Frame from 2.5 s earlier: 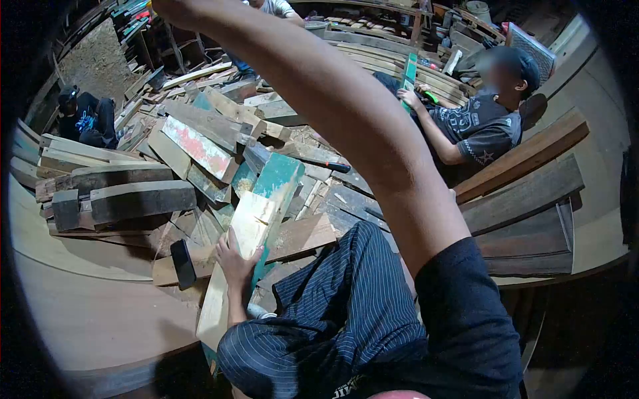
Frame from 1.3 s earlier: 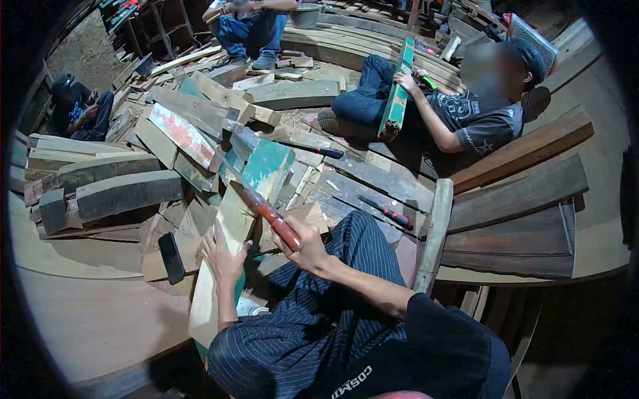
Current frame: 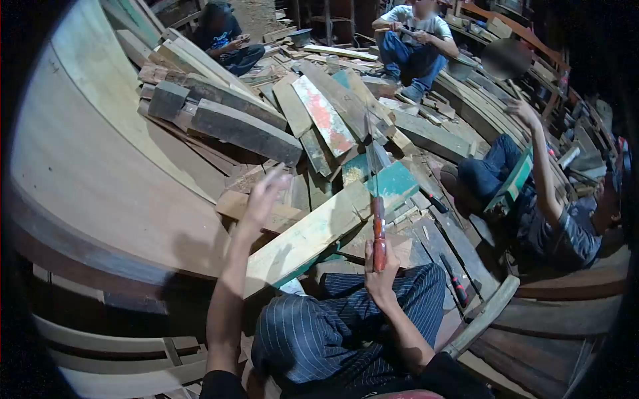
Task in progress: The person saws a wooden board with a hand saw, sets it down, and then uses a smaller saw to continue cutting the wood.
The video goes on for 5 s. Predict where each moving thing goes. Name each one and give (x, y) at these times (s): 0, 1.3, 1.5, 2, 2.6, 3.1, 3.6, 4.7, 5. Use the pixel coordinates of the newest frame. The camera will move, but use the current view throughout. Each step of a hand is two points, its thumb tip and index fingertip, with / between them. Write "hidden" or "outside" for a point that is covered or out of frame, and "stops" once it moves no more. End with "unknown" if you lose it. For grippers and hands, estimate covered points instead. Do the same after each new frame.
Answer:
hand saw with red-brown handle: (377, 185) (372, 191) (369, 192) (369, 189) (326, 7) outside (420, 7) (395, 234) (381, 236)
left hand: (285, 178)/(284, 166) (326, 233)/(322, 214) (324, 232)/(321, 215) (323, 231)/(321, 215) (323, 235)/(320, 217) (323, 236)/(319, 219) (323, 233)/(319, 218) (338, 244)/(315, 210) (334, 244)/(315, 210)
right hand: (366, 243)/(372, 242) (355, 247)/(364, 246) (348, 254)/(360, 247) (347, 253)/(358, 244) (299, 47)/(305, 34) outside (400, 40)/(411, 37) (406, 297)/(412, 299) (394, 301)/(401, 304)

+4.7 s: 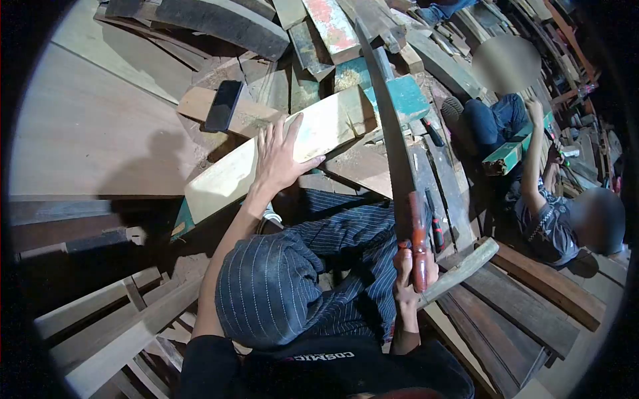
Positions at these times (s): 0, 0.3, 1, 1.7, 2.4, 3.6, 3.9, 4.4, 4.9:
hand saw with red-brown handle: (400, 165) (380, 163) (372, 168) (373, 194) (367, 144) (373, 195) (361, 133) (377, 174) (373, 184)
left hand: (321, 160)/(299, 114) (317, 159)/(299, 115) (315, 160)/(299, 115) (313, 157)/(298, 115) (327, 170)/(313, 127) (315, 163)/(306, 121) stops
right hand: (400, 248)/(405, 251) (384, 249)/(391, 253) (380, 249)/(386, 249) (375, 277)/(383, 276) (377, 237)/(385, 247) (379, 282)/(386, 286) (372, 211)/(375, 211) (384, 255)/(391, 255) (383, 268)/(389, 270)

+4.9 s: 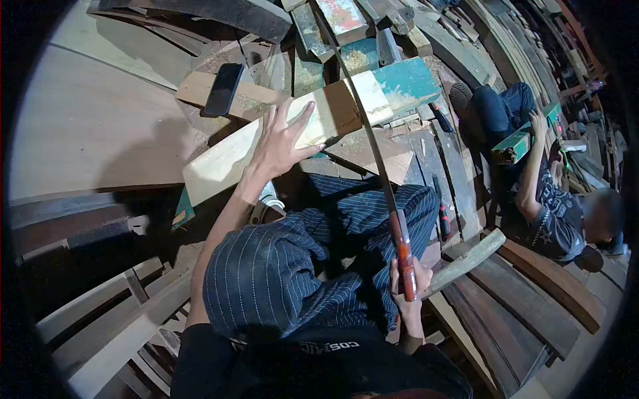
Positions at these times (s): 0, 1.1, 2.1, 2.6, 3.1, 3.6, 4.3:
hand saw with red-brown handle: (381, 170) (361, 116) (374, 143) (380, 143) (378, 144) (375, 140) (562, 53)
left hand: (318, 149)/(313, 104) (314, 142)/(306, 100) (317, 150)/(303, 101) (306, 136)/(302, 108) (308, 134)/(298, 103) (314, 149)/(306, 103) (319, 152)/(303, 103)
right hand: (391, 258)/(396, 261) (369, 189)/(375, 188) (360, 235)/(374, 234) (369, 231)/(379, 231) (365, 231)/(377, 233) (369, 229)/(378, 222) (522, 200)/(496, 190)

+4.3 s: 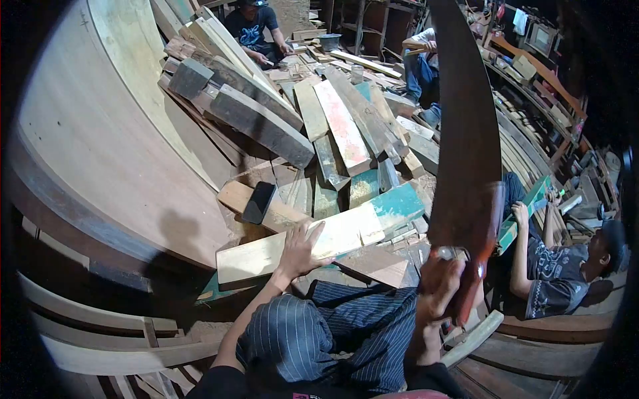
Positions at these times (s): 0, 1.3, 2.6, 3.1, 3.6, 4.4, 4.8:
hand saw with red-brown handle: (467, 160) (372, 280) (371, 277) (362, 250) (356, 230) (370, 288) (368, 289)
right hand: (449, 260)/(435, 260) (372, 349)/(378, 349) (373, 350)/(379, 344) (366, 313)/(371, 313) (359, 288)/(364, 288) (370, 360)/(377, 355) (363, 360)/(371, 354)

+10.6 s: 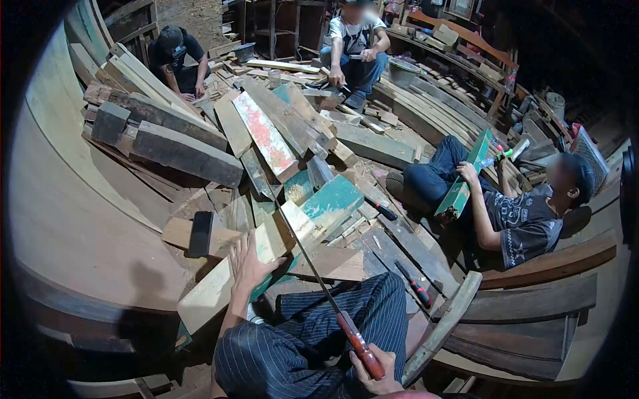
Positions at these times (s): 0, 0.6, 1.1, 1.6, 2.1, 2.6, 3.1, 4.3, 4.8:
hand saw with red-brown handle: (321, 283) (300, 243) (316, 270) (302, 235) (327, 280) (317, 267) (295, 238) (326, 302) (315, 273)
right hand: (349, 354)/(359, 356) (315, 294)/(320, 286) (341, 336)/(345, 330) (329, 288)/(331, 287) (355, 344)/(358, 337) (348, 336)/(349, 328) (314, 291)/(318, 287) (336, 345)/(340, 337) (338, 333)/(343, 329)

